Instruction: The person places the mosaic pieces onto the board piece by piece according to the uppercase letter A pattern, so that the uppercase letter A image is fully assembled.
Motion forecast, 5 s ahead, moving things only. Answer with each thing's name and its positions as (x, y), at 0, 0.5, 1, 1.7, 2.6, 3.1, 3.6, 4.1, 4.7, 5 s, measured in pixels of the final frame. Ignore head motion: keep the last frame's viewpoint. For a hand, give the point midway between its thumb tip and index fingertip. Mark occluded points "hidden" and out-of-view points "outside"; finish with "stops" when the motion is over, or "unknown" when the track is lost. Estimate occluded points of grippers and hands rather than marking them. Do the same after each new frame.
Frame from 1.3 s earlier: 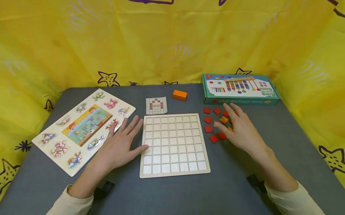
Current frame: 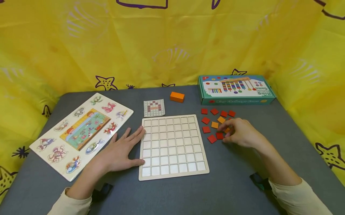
red square mosaic tile: (219, 136) (219, 136) (219, 136) (219, 136) (216, 131) (203, 126) (190, 121) (176, 120) (170, 120) (169, 120)
right hand: (220, 137) (220, 138) (220, 137) (219, 137) (216, 133) (203, 128) (189, 123) (176, 121) (168, 122) (168, 122)

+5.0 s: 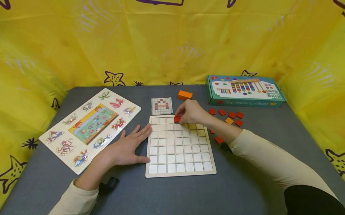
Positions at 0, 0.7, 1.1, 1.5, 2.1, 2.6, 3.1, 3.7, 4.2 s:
right hand: (176, 121) (175, 121) (175, 120) (182, 118) (201, 124) (215, 134) (220, 140) stops

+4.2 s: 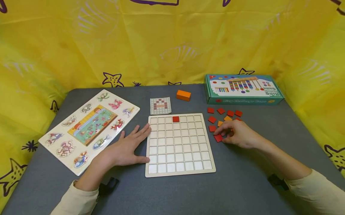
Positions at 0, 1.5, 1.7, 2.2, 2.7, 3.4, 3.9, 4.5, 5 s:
red square mosaic tile: (218, 138) (207, 130) (203, 130) (196, 130) (184, 129) (173, 128) (169, 127) stops
right hand: (219, 139) (207, 132) (203, 131) (195, 131) (182, 131) (171, 130) (168, 128) stops

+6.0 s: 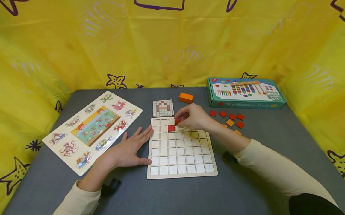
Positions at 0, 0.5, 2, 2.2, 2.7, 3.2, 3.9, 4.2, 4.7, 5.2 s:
right hand: (175, 124) (183, 122) (209, 127) (211, 127) (214, 130) (214, 133) (214, 133) (214, 133) (214, 132) (211, 129)

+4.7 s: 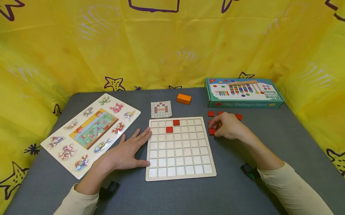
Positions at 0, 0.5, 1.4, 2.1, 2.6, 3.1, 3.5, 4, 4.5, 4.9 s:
red square mosaic tile: (212, 131) (209, 128) (193, 124) (185, 128) stops
right hand: (212, 132) (209, 130) (193, 126) (184, 129) (183, 131) (183, 130) (182, 131) (182, 130) (183, 125) (190, 119)

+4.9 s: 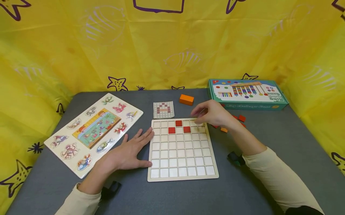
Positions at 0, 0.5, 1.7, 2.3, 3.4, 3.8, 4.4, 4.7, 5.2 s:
red square mosaic tile: (216, 126) (216, 126) (216, 126) (215, 124) (216, 124) (214, 123) (210, 124) (208, 126) (201, 130)
right hand: (192, 119) (203, 117) (213, 123) (214, 125) (215, 125) (215, 124) (210, 126) (207, 127) (201, 132)

